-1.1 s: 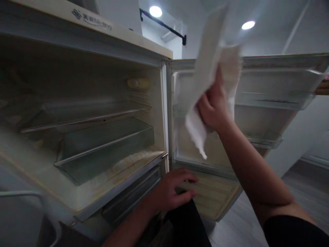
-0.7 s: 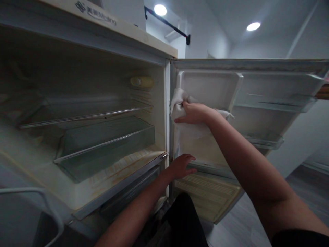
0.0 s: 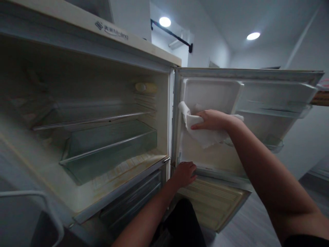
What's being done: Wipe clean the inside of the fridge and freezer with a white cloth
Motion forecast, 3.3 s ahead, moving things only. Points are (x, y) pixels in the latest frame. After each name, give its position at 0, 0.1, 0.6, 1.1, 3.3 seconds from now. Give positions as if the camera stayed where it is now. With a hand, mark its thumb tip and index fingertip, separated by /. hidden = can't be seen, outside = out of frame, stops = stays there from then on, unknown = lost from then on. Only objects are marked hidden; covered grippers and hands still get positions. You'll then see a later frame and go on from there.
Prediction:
white cloth: (202, 130) (206, 131) (206, 123) (198, 124) (188, 111)
left hand: (196, 178)/(195, 171) (196, 178)/(194, 171) (192, 179)/(192, 173) (186, 182)/(185, 176) (198, 175)/(196, 169)
right hand: (192, 128)/(194, 122) (196, 129)/(200, 122) (183, 116)/(182, 114) (172, 116)/(172, 115) (176, 109)/(180, 107)

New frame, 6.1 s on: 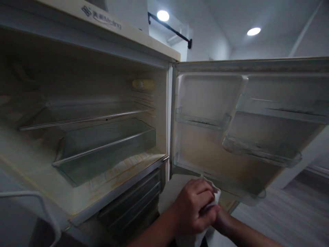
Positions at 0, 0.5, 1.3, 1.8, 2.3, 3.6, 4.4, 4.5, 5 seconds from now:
white cloth: (198, 206) (231, 197) (252, 118) (255, 112) hidden (253, 99) (282, 95) (281, 94) (295, 108)
upper fridge door with clear shelves: (234, 126) (234, 126) (224, 125) (222, 123) (222, 124) (222, 126) (220, 122) stops
left hand: (218, 212)/(214, 211) (220, 226)/(220, 200) (205, 177)/(195, 171) (205, 176)/(196, 170) (203, 175)/(196, 170) (198, 179)/(194, 172) (203, 175)/(197, 168) (203, 175)/(197, 168) (201, 177)/(196, 169)

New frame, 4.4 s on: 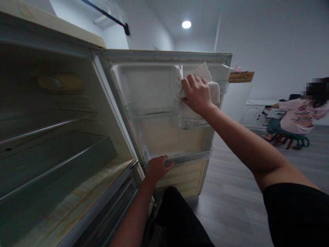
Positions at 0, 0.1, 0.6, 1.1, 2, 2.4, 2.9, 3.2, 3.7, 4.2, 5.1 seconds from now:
white cloth: (204, 80) (203, 79) (213, 89) (188, 117) (192, 111) (180, 123) (187, 120) (204, 118) (185, 138) (203, 128) (184, 141)
left hand: (172, 163)/(167, 160) (172, 163)/(166, 160) (171, 166)/(165, 161) (164, 175)/(160, 169) (169, 170)/(164, 164) (169, 170)/(164, 164) (168, 171)/(164, 164) (168, 171)/(163, 164) (167, 172)/(163, 164) (170, 167)/(165, 160) (170, 169)/(164, 161)
right hand: (182, 96)/(181, 82) (184, 95)/(181, 81) (213, 97)/(213, 82) (189, 131)/(186, 129) (194, 116)/(189, 115) (180, 132)/(179, 128) (182, 129)/(184, 128) (210, 128)/(211, 130) (186, 153)/(180, 142) (206, 137)/(198, 133) (182, 133)/(179, 130)

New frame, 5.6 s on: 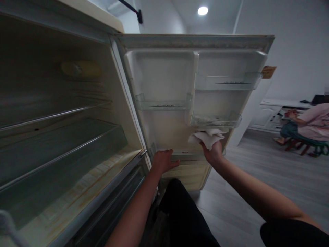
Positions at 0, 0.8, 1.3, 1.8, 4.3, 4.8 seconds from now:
white cloth: (207, 138) (175, 120) (158, 126) (190, 134) (173, 136) (168, 144)
left hand: (179, 161)/(172, 154) (179, 160)/(173, 154) (179, 160)/(172, 153) (178, 160)/(173, 154) (182, 155)/(175, 149) (181, 157)/(174, 153)
right hand: (210, 133)/(209, 129) (174, 114)/(175, 113) (166, 137)/(159, 128) (200, 140)/(191, 133) (171, 142)/(167, 137) (166, 148)/(167, 150)

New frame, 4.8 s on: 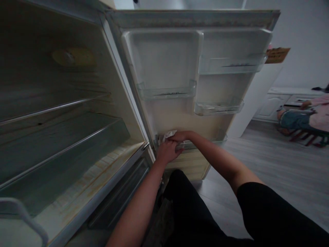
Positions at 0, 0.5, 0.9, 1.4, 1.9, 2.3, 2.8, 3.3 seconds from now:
white cloth: (170, 137) (163, 144) (158, 152) (165, 149) (208, 139) (199, 137) (162, 145) (249, 133)
left hand: (183, 149)/(176, 145) (182, 148)/(176, 142) (159, 169)/(148, 158) (158, 157)/(154, 147) (166, 156)/(163, 144) (168, 157)/(161, 144) (163, 157)/(158, 145) (165, 157)/(159, 144)

